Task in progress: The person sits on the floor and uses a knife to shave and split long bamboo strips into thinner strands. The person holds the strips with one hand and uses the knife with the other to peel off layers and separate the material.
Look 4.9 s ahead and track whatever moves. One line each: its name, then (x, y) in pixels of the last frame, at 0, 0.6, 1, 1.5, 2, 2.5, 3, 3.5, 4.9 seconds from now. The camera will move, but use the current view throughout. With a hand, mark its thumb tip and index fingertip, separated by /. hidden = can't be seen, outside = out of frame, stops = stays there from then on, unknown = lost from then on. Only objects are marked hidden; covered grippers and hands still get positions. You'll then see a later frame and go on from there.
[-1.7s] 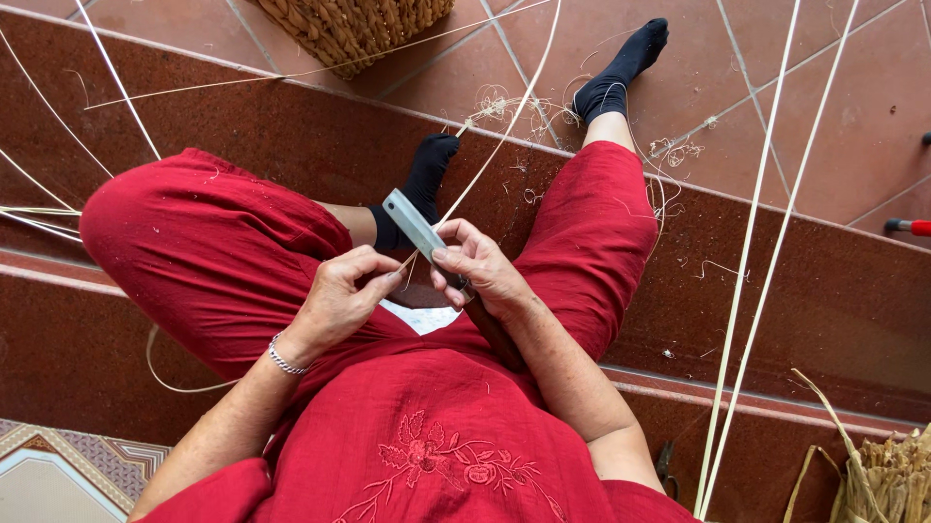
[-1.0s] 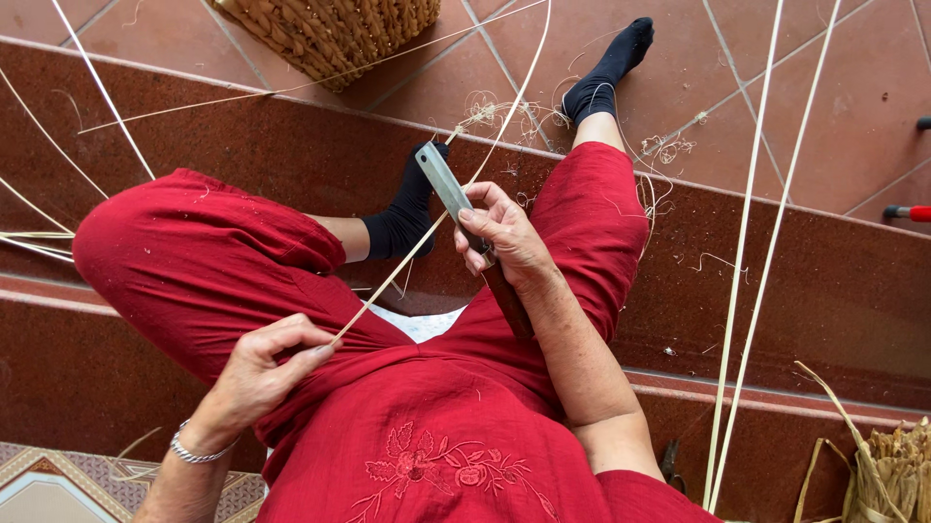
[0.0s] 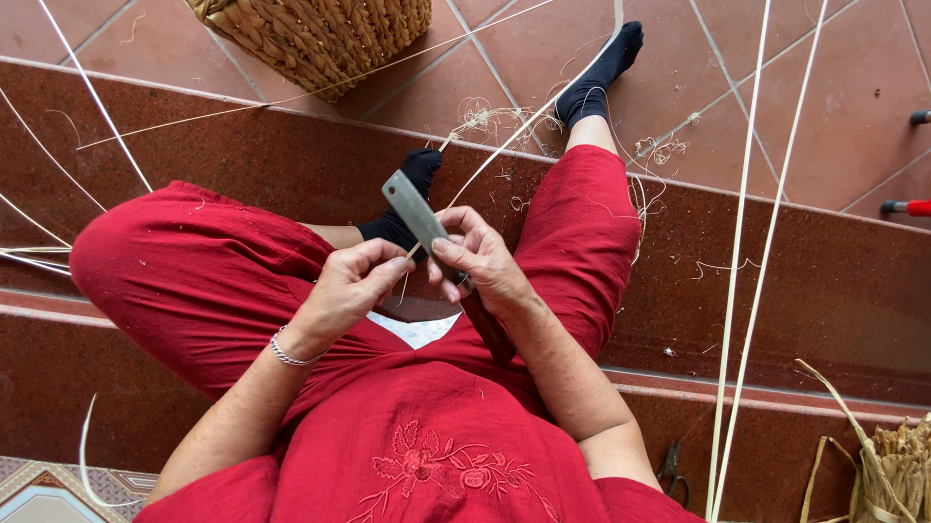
knife with wooden handle: (449, 266) (473, 243) (489, 234) (493, 229) (476, 266) (593, 215) (610, 255) (529, 245) (490, 271)
long thin bamboo strip: (444, 215) (428, 248) (433, 246) (437, 244) (448, 228) (488, 217) (446, 188) (454, 228) (445, 244)
left hand: (405, 261)/(413, 266) (352, 320)/(360, 330) (333, 339)/(340, 351) (343, 332)/(366, 323) (410, 266)/(421, 267) (382, 285)/(393, 290) (327, 284)/(338, 276) (351, 293)/(359, 279) (349, 301)/(358, 277)
right hand: (441, 239)/(435, 225) (468, 219)/(469, 208) (482, 208)/(484, 197) (488, 204)/(487, 195) (470, 244)/(483, 199) (604, 183)/(615, 156) (647, 198)/(629, 171) (535, 208)/(517, 180) (485, 242)/(479, 227)

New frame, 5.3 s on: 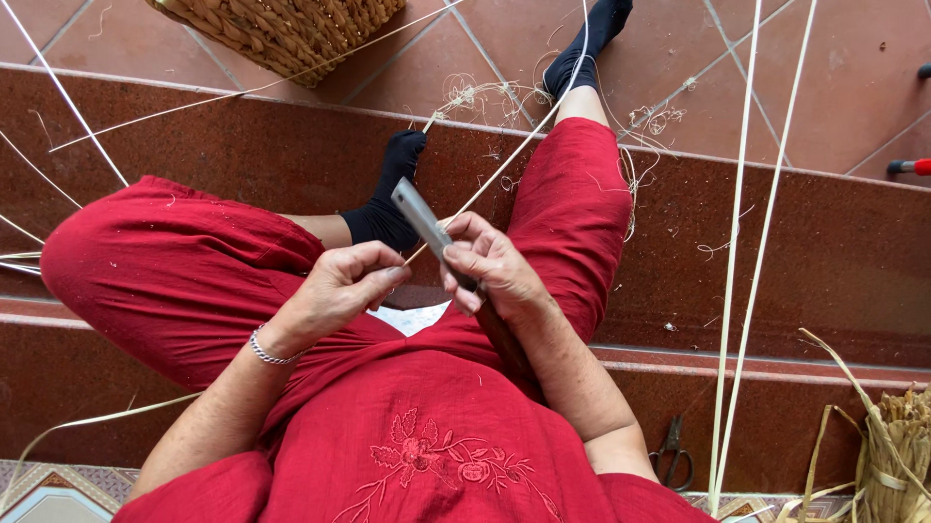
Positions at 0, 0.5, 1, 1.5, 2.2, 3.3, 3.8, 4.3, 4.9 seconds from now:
knife with wooden handle: (464, 280) (479, 253) (493, 234) (508, 217) (446, 261) (499, 230) (531, 219) (585, 207) (598, 214)
long thin bamboo strip: (428, 244) (429, 247) (421, 241) (393, 243) (439, 206) (425, 237) (427, 236) (436, 233) (412, 171)
left hand: (401, 274)/(407, 277) (360, 313)/(369, 320) (310, 335)/(322, 341) (231, 354)/(244, 351) (409, 238)/(414, 227) (315, 305)/(329, 304) (277, 318)/(290, 314) (232, 318)/(249, 313) (288, 265)/(297, 256)
right hand: (452, 248)/(444, 232) (475, 227)/(472, 211) (494, 204)/(490, 190) (513, 180)/(506, 167) (438, 235)/(434, 218) (499, 199)/(499, 190) (535, 190)/(536, 178) (596, 176)/(599, 172) (613, 170)/(591, 144)

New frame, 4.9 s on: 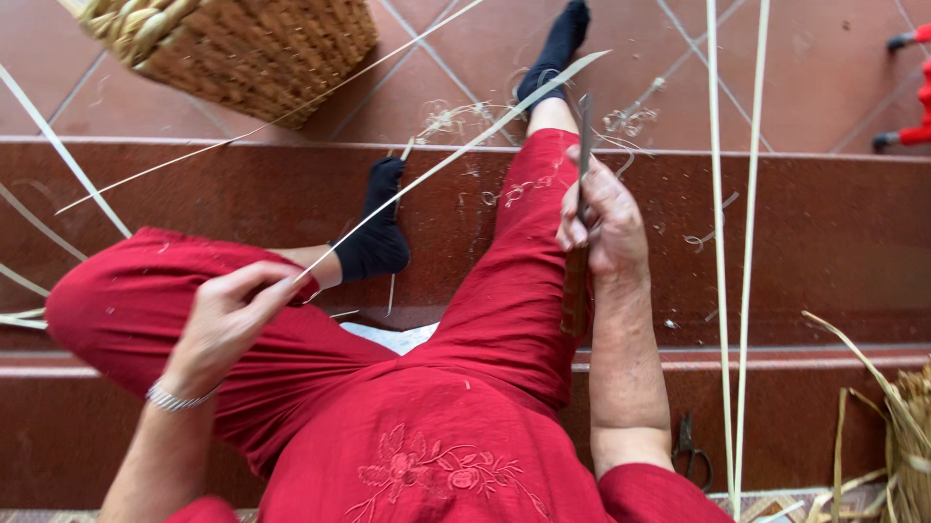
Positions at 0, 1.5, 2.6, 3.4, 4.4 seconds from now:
knife with wooden handle: (580, 218) (468, 270) (434, 296) (465, 257) (459, 268)
long thin bamboo strip: (400, 193) (420, 266) (404, 238) (405, 264) (419, 253)
left hand: (288, 290)/(297, 281) (409, 237)/(411, 247) (373, 276)/(378, 285) (340, 331)/(344, 342) (378, 296)/(382, 306)
right hand: (589, 175)/(567, 153) (464, 248)/(439, 226) (413, 266)/(396, 245) (457, 231)/(450, 218) (449, 243)/(444, 230)

